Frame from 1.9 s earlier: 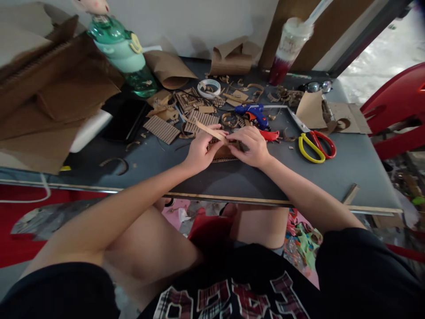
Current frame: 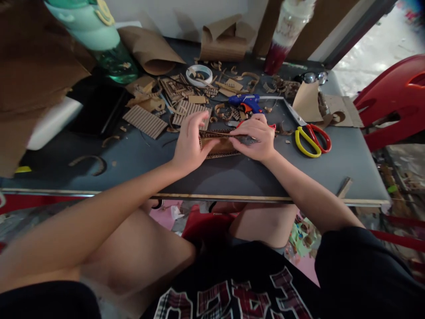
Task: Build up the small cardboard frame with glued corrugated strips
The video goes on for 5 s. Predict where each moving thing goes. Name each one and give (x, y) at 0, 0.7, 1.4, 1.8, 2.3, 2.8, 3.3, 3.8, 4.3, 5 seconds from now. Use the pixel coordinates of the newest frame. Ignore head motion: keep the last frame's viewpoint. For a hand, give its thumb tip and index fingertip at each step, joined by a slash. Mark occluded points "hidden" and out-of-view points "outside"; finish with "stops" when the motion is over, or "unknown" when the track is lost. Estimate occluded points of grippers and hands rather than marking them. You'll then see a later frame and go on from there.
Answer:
thin corrugated cardboard strip: (222, 135) (208, 130) (200, 128) (170, 98) (203, 130) (215, 131) (208, 128) (205, 126) (219, 126) (221, 128)
left hand: (217, 140)/(209, 119) (219, 136)/(220, 136) (203, 129)/(205, 130) (180, 108)/(179, 106) (211, 135)/(210, 136) (221, 131)/(219, 133) (215, 129)/(213, 134) (213, 127)/(213, 131) (224, 132)/(223, 130) (220, 139)/(218, 130)
right hand: (229, 138)/(229, 136) (223, 148)/(222, 141) (220, 157)/(214, 136) (218, 165)/(216, 123) (221, 160)/(215, 130) (230, 142)/(228, 143) (223, 147)/(222, 145) (219, 154)/(219, 129) (229, 140)/(228, 120) (224, 147)/(215, 142)

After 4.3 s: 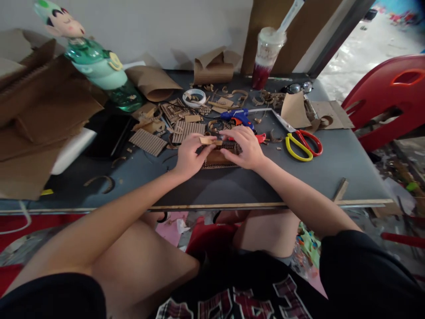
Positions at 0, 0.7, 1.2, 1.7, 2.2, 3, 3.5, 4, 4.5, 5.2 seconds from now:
thin corrugated cardboard strip: (210, 140) (211, 142) (211, 146) (199, 144) (208, 152) (197, 145) (198, 146) (196, 146) (196, 145) (202, 150)
left hand: (214, 145)/(214, 143) (210, 152)/(209, 144) (217, 161)/(212, 145) (210, 154)/(202, 146) (214, 156)/(211, 155) (209, 150)/(209, 149) (209, 151)/(209, 148) (210, 152)/(210, 148) (212, 154)/(211, 149) (215, 158)/(214, 154)
right hand: (220, 152)/(217, 134) (215, 159)/(207, 155) (217, 157)/(204, 155) (216, 156)/(204, 146) (220, 149)/(211, 141) (221, 152)/(211, 138) (220, 153)/(210, 138) (220, 153)/(210, 140) (220, 154)/(209, 147) (218, 157)/(215, 148)

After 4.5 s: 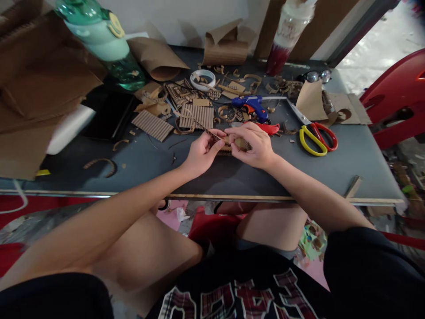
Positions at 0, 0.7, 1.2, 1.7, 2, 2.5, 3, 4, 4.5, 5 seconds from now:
thin corrugated cardboard strip: (209, 131) (215, 137) (206, 133) (213, 134) (212, 132) (214, 128) (218, 126) (233, 132) (234, 137) (229, 133)
left hand: (226, 142)/(223, 137) (229, 146)/(226, 142) (223, 140)/(222, 136) (230, 145)/(228, 142) (233, 145)/(229, 151) (232, 145)/(230, 144) (232, 146)/(226, 154) (230, 150)/(222, 151) (235, 158)/(220, 158) (233, 154)/(221, 146)
right hand: (234, 142)/(224, 133) (232, 145)/(228, 135) (229, 142)/(226, 138) (230, 141)/(229, 144) (230, 141)/(230, 145) (231, 148)/(229, 132) (230, 141)/(226, 140) (230, 148)/(232, 152) (229, 154)/(235, 157) (230, 147)/(230, 150)

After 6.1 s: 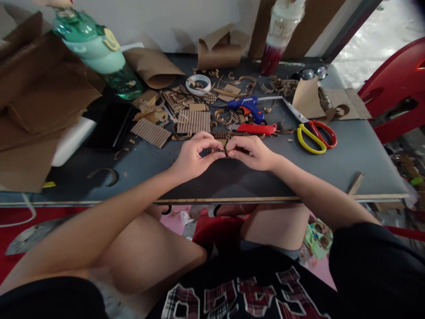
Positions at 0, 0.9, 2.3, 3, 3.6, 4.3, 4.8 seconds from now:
left hand: (227, 154)/(222, 150) (224, 149)/(219, 144) (227, 158)/(216, 157) (229, 157)/(220, 155) (234, 157)/(224, 153) (232, 158)/(224, 155) (229, 153)/(221, 150)
right hand: (227, 154)/(231, 158) (223, 155)/(228, 146) (227, 153)/(230, 153) (228, 149)/(227, 138) (231, 151)/(224, 141) (228, 157)/(225, 147) (241, 146)/(238, 134)

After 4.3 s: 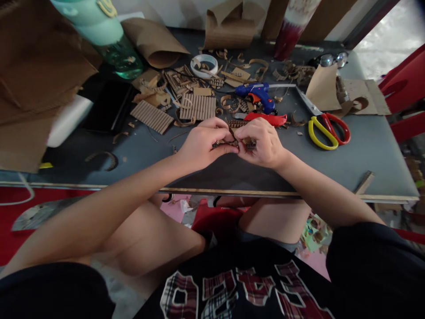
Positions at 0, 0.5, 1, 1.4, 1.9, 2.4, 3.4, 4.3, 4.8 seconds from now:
thin corrugated cardboard strip: (233, 135) (234, 133) (227, 135) (229, 132) (229, 131) (231, 129) (228, 136) (223, 138) (229, 137)
left hand: (239, 149)/(230, 146) (236, 144)/(227, 140) (235, 150)/(223, 142) (232, 140)/(224, 139) (228, 139)/(223, 141) (227, 139)/(225, 139) (233, 148)/(222, 145) (233, 150)/(219, 141) (231, 150)/(217, 147)
right hand: (235, 148)/(233, 136) (250, 136)/(249, 122) (230, 139)/(231, 140) (232, 137)/(233, 140) (233, 139)/(233, 140) (229, 141)/(233, 133) (233, 141)/(231, 146) (232, 140)/(231, 141) (232, 143)/(230, 149)

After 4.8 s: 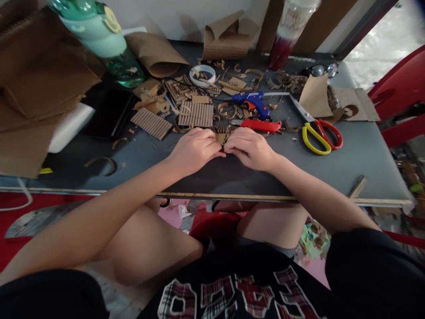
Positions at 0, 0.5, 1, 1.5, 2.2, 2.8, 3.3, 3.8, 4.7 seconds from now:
thin corrugated cardboard strip: (224, 143) (227, 149) (219, 142) (223, 145) (224, 154) (220, 144) (222, 147) (216, 143) (196, 124)
left hand: (226, 155)/(214, 152) (233, 166)/(224, 165) (224, 152)/(217, 154) (228, 153)/(218, 151) (226, 164)/(221, 162) (220, 153)/(218, 150) (225, 152)/(219, 149) (215, 148)/(210, 152) (207, 128)/(208, 132)
right hand: (228, 149)/(225, 154) (237, 155)/(239, 167) (224, 150)/(225, 149) (224, 149)/(226, 152) (226, 163)/(227, 164) (220, 156)/(224, 148) (224, 149)/(224, 153) (226, 154)/(225, 158) (255, 107)/(254, 116)

